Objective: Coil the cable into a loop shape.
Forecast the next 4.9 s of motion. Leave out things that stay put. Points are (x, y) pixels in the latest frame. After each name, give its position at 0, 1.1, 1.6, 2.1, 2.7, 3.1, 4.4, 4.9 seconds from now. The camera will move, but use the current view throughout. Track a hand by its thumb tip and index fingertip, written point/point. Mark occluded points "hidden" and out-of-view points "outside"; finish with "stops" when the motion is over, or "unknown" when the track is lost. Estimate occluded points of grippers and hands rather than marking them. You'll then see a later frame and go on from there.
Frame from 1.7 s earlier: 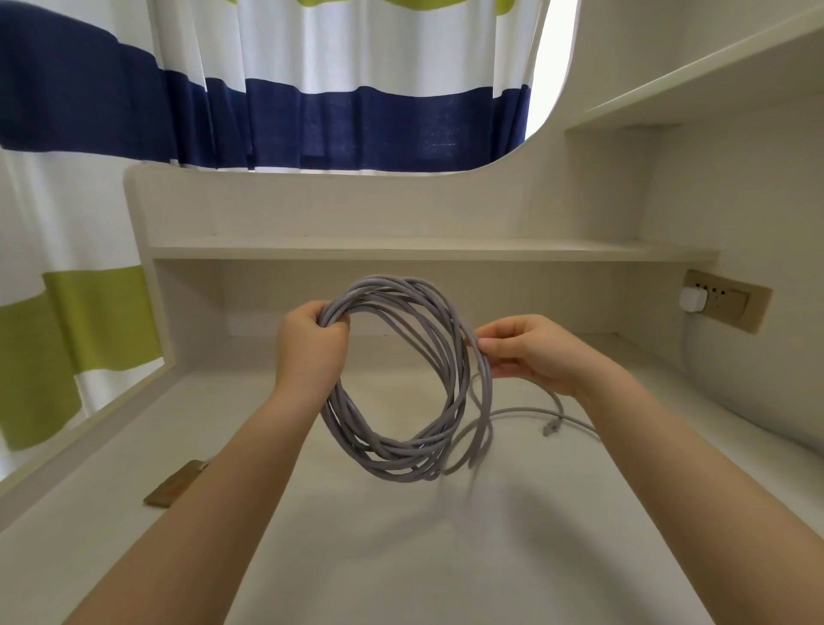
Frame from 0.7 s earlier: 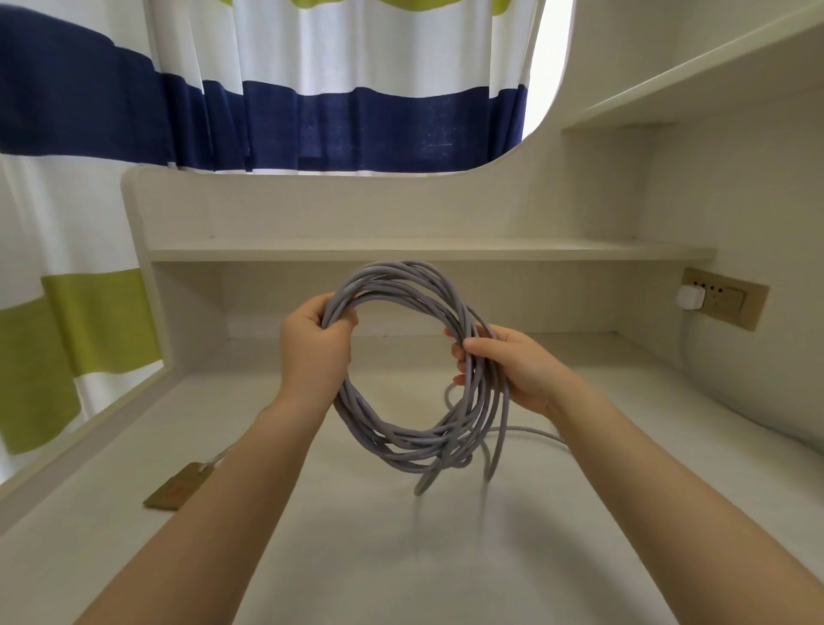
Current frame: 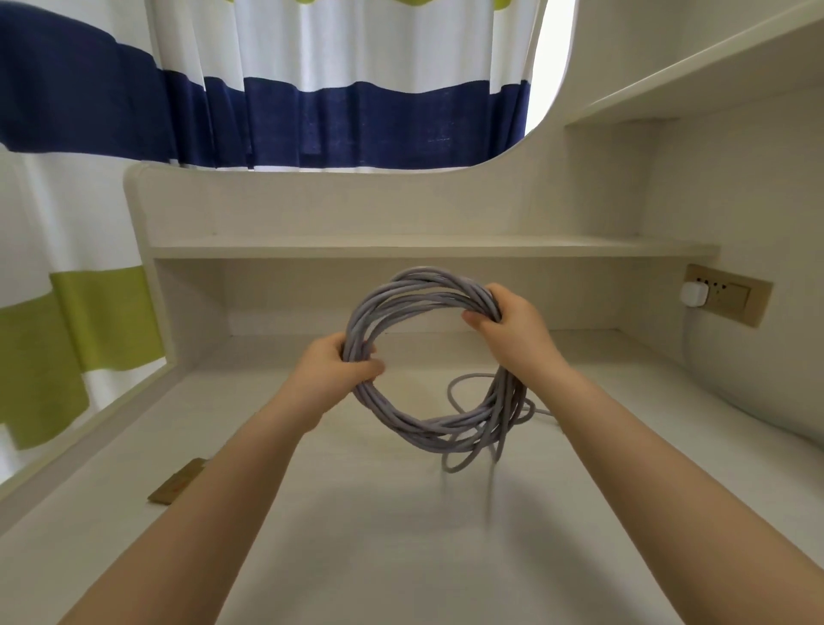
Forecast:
gray cable: (435, 363) (417, 399) (415, 375) (419, 362) (429, 360) (445, 377) (478, 415) (483, 431)
left hand: (383, 361)/(377, 354) (401, 329)/(399, 335) (386, 318)/(386, 325) (370, 310)/(370, 319) (373, 318)/(377, 324) (392, 354)/(393, 364) (435, 454)/(443, 444) (412, 451)/(407, 436)
right hand: (464, 308)/(467, 309) (446, 342)/(440, 318) (450, 324)/(507, 257) (472, 328)/(464, 334) (475, 346)/(481, 363) (486, 341)/(493, 353) (520, 399)/(530, 407) (524, 424)/(524, 434)

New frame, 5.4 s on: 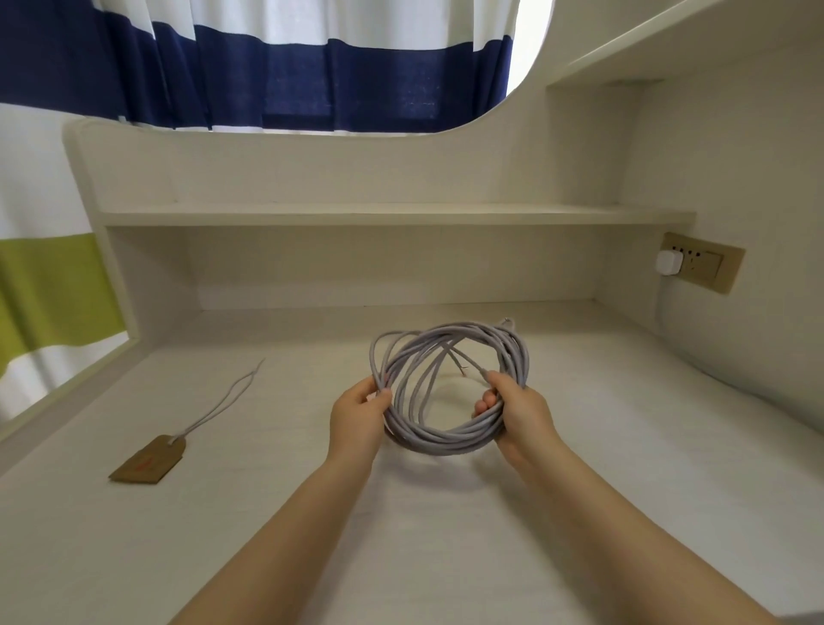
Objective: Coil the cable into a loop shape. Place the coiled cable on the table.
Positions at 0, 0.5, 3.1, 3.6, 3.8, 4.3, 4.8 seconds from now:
gray cable: (451, 388) (437, 376) (421, 423) (436, 423) (441, 425) (426, 426) (419, 423)
left hand: (386, 387)/(399, 377) (365, 378)/(378, 362) unknown
right hand: (485, 374)/(482, 384) (466, 358)/(480, 381) (382, 406)/(376, 425) (379, 427)/(377, 453) (380, 432)/(379, 454) (475, 387)/(472, 381) (463, 404)/(460, 399)

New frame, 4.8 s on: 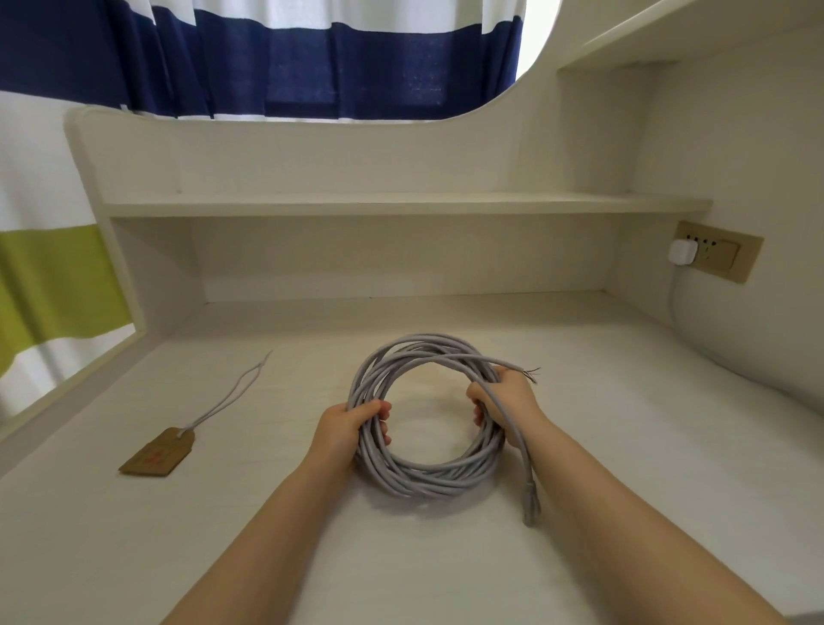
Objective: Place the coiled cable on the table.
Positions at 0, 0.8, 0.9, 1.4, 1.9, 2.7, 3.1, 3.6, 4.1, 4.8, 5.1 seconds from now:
gray cable: (429, 416) (416, 423) (418, 418) (413, 423) (411, 427) (401, 427) (401, 435) (406, 446) (405, 442) (393, 401) (398, 400)
left hand: (377, 403)/(389, 411) (338, 402)/(343, 402) (320, 409)/(319, 408) (296, 347)/(326, 363) (328, 321)/(332, 315) (339, 374)/(343, 365) (377, 387)/(378, 375) (383, 387)/(357, 349) (357, 385)/(357, 395) (352, 392)/(353, 406) (354, 414)/(358, 413)
right hand: (472, 396)/(470, 391) (462, 385)/(459, 380) (468, 386)/(465, 379) (465, 391)/(464, 388) (459, 390)/(458, 385) (450, 382)/(449, 377) (436, 373)/(430, 367) (439, 385)/(426, 376) (418, 380)/(409, 357) (372, 477)/(379, 449) (403, 455)/(396, 448)

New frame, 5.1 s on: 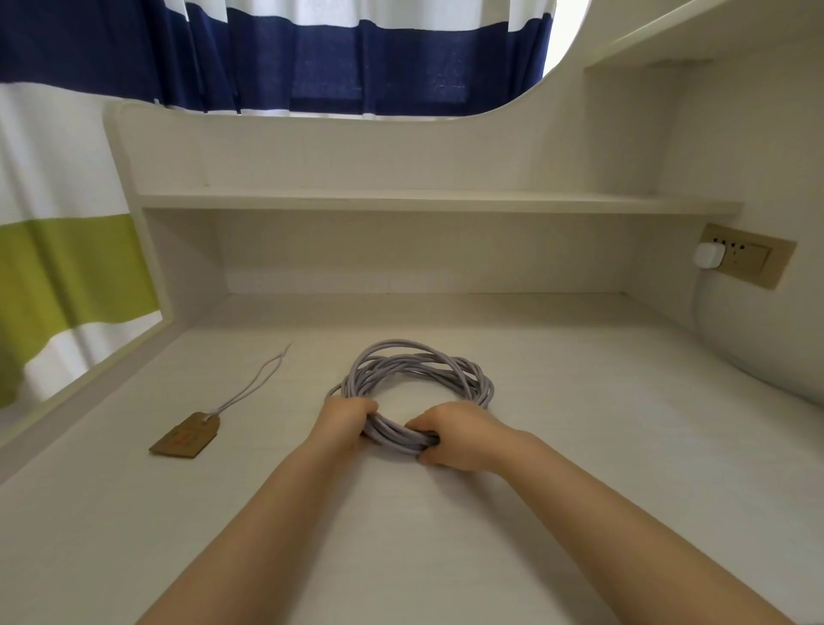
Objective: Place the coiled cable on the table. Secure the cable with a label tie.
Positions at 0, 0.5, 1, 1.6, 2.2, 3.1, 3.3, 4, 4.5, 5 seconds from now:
gray cable: (417, 394) (420, 396) (420, 401) (423, 401) (423, 401) (423, 401) (423, 401) (420, 399) (419, 390) (404, 377)
brown label tag with white tie: (187, 436) (187, 436) (187, 436) (187, 436) (205, 440) (341, 463) (381, 469) (354, 523) (356, 520) (377, 470)
left hand: (373, 406)/(377, 406) (402, 447)/(419, 416) (404, 445)/(416, 401) (271, 402)/(268, 377) (216, 422)/(186, 430) (337, 441)/(344, 437) (399, 422)/(404, 409) (398, 444)/(402, 455) (400, 442)/(402, 448) (397, 413)/(389, 377)
right hand: (422, 448)/(414, 441) (450, 428)/(423, 420) (436, 458)/(415, 415) (354, 394)/(346, 386) (232, 433)/(209, 426) (353, 332)/(348, 321) (379, 340)/(373, 332) (432, 449)/(400, 396) (407, 444)/(387, 390) (415, 420)/(385, 389)

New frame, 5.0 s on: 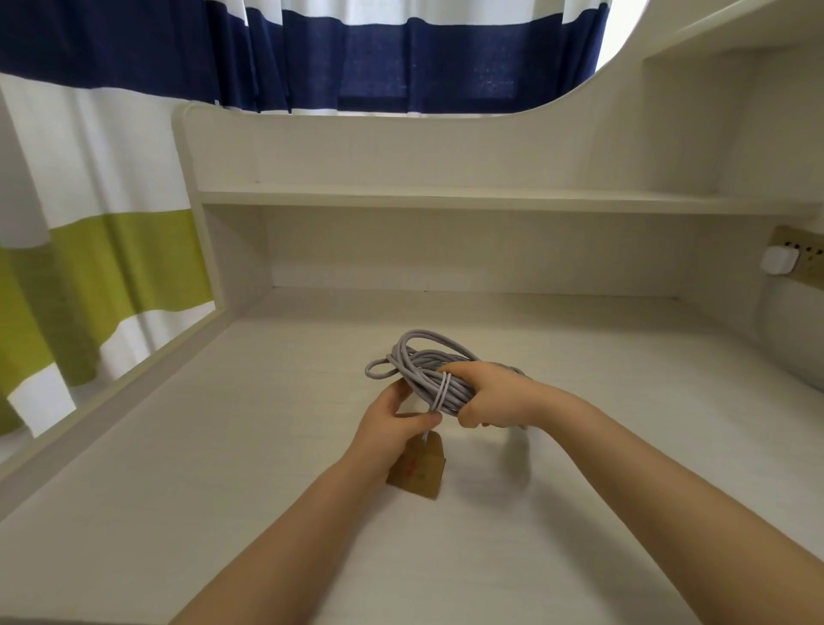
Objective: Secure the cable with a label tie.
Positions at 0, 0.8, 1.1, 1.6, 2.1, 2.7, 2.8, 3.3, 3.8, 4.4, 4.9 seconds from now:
brown label tag with white tie: (418, 465) (432, 456) (431, 463) (452, 424) (451, 419) (447, 423) (448, 424) (438, 425) (434, 426) (427, 478) (405, 486)
left hand: (440, 411)/(432, 375) (444, 423)/(449, 426) (453, 423)/(451, 416) (431, 431)/(438, 439) (427, 443)/(442, 439) (438, 430)/(443, 421) (442, 433)/(446, 422) (420, 430)/(436, 416) (419, 423)/(415, 405) (449, 433)/(428, 439) (432, 445)/(423, 453)
right hand: (457, 418)/(428, 386) (446, 428)/(450, 394) (450, 407)/(462, 420) (461, 407)/(473, 416) (457, 401)/(466, 413) (451, 409)/(460, 422) (452, 403)/(463, 419) (441, 441)/(456, 446) (462, 377)/(459, 380) (455, 437)/(449, 408) (461, 426)/(461, 413)

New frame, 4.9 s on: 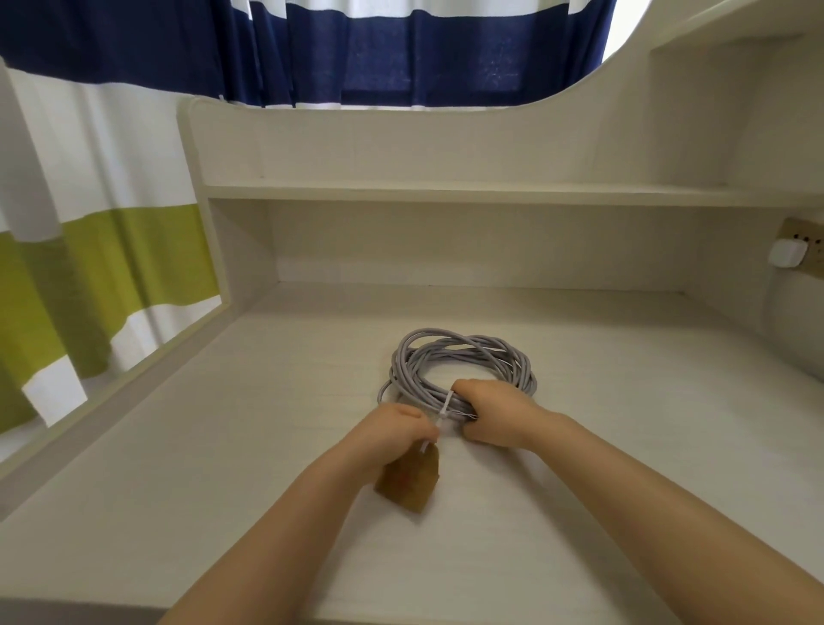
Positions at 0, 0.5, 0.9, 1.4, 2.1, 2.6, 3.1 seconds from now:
gray cable: (462, 374) (465, 360) (468, 359) (471, 367) (470, 370) (473, 358) (472, 357)
brown label tag with white tie: (409, 477) (417, 473) (439, 452) (446, 459) (442, 476) (455, 460) (450, 477)
left hand: (436, 436)/(428, 444) (447, 437)/(449, 445) (459, 400)/(469, 416) (456, 425)/(472, 409) (460, 452)/(450, 458) (464, 436)/(450, 447) (460, 449)/(445, 464)
right hand: (465, 418)/(465, 406) (475, 391)/(458, 381) (475, 397)/(470, 392) (470, 410)/(457, 371) (446, 434)/(448, 444) (461, 401)/(460, 403) (458, 389)/(466, 406)

